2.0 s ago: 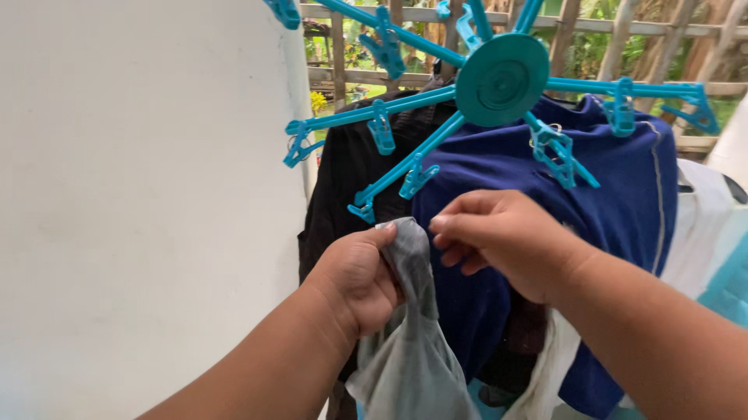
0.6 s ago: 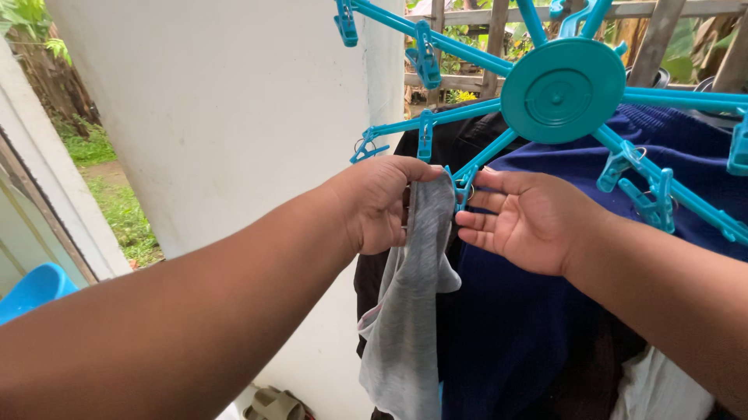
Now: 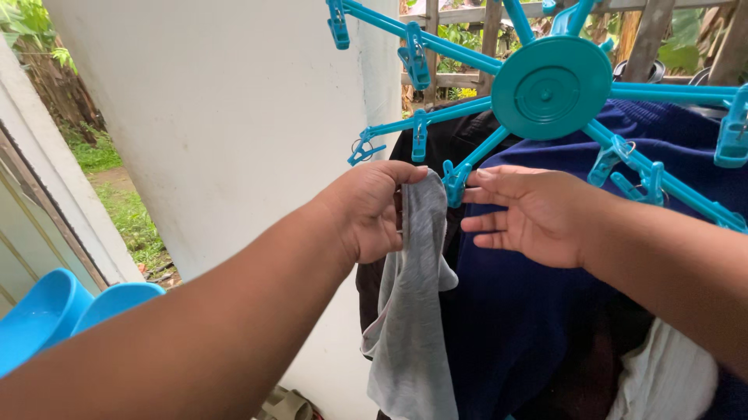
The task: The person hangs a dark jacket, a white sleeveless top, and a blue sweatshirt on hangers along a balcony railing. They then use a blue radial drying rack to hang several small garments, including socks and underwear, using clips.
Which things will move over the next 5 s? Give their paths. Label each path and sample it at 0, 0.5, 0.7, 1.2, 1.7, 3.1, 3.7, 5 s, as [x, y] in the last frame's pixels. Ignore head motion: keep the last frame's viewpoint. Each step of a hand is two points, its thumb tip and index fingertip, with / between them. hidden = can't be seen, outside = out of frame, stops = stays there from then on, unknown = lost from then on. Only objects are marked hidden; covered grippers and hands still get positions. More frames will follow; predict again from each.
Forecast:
gray underwear: [413, 303] [413, 295] [414, 298] [417, 296] [425, 298] [411, 304] [424, 315] [430, 306]
blue radial clip drying rack: [552, 87] [553, 85] [555, 82] [555, 82] [560, 83] [547, 80] [544, 82] outside
left hand: [419, 168]/[435, 181] [414, 167]/[424, 181] [447, 188]/[443, 186] [449, 187]/[445, 185] [445, 184]/[454, 194] [428, 195]/[430, 201] [459, 203]/[464, 207] [422, 217]/[424, 220]
right hand: [484, 174]/[466, 182] [464, 160]/[454, 177] [462, 159]/[457, 177] [465, 165]/[450, 180] [485, 157]/[447, 172] [466, 161]/[454, 171] [467, 164]/[450, 175] [477, 188]/[452, 197]

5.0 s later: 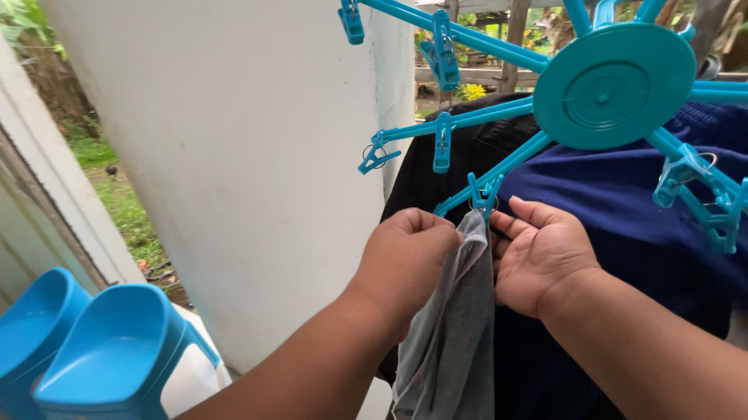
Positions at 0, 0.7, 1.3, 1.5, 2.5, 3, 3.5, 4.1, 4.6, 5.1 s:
gray underwear: [453, 327] [492, 381] [492, 341] stops
left hand: [454, 235]/[455, 238] [515, 262]/[522, 263] outside outside unknown
right hand: [514, 200]/[483, 209] [496, 332]/[505, 329] outside outside unknown

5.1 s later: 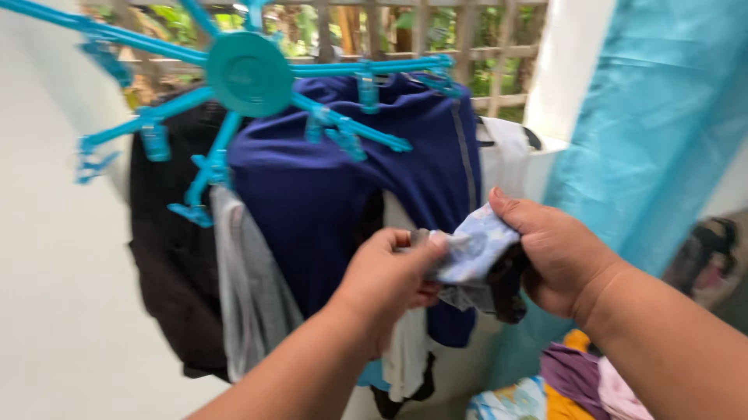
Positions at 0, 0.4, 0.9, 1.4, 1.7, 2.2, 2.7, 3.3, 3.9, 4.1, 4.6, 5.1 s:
blue patterned underwear: [479, 262] [355, 244] [293, 245] [328, 239] [341, 219] [359, 243] [315, 234] [316, 227] [322, 219] [321, 221] [325, 216] [342, 205]
blue radial clip drying rack: [249, 73] [249, 73] [249, 73] [249, 73] [249, 73] [249, 73] [242, 59] [243, 60] [246, 65] stops
left hand: [436, 236]/[431, 246] [306, 244]/[319, 253] [231, 209]/[239, 243] [256, 181]/[294, 205] [263, 149]/[289, 160] [301, 178]/[331, 189] [290, 154]/[308, 163] [295, 148]/[311, 155] [302, 151]/[328, 157] [305, 149]/[330, 156] [307, 131]/[331, 134] [281, 111]/[329, 114]
right hand: [496, 190]/[474, 218] [376, 176]/[370, 197] [322, 173]/[319, 196] [352, 156]/[354, 175] [359, 161]/[352, 185] [378, 164]/[381, 170] [348, 105]/[349, 131] [345, 108]/[331, 133] [347, 113]/[340, 125] [347, 115]/[336, 123] [350, 118]/[336, 127] [345, 114]/[329, 125]

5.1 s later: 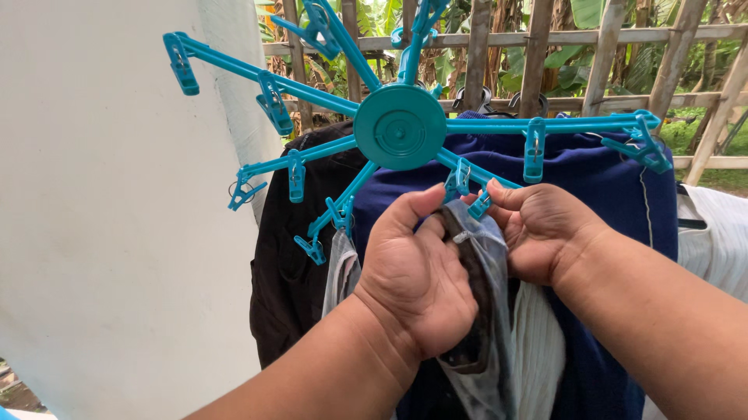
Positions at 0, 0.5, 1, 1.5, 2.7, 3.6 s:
blue patterned underwear: [484, 303] [486, 312] [480, 321] [498, 330] [486, 318] [481, 329]
left hand: [435, 186]/[483, 189] [444, 196]/[490, 199] [459, 326]/[459, 322] [433, 351]/[415, 312] [390, 284]/[402, 293] [353, 281]/[352, 294]
right hand: [492, 181]/[470, 190] [487, 186]/[466, 210] [522, 246]/[508, 257] [530, 264]/[528, 281] [634, 305]/[609, 304] [638, 299]/[598, 296]

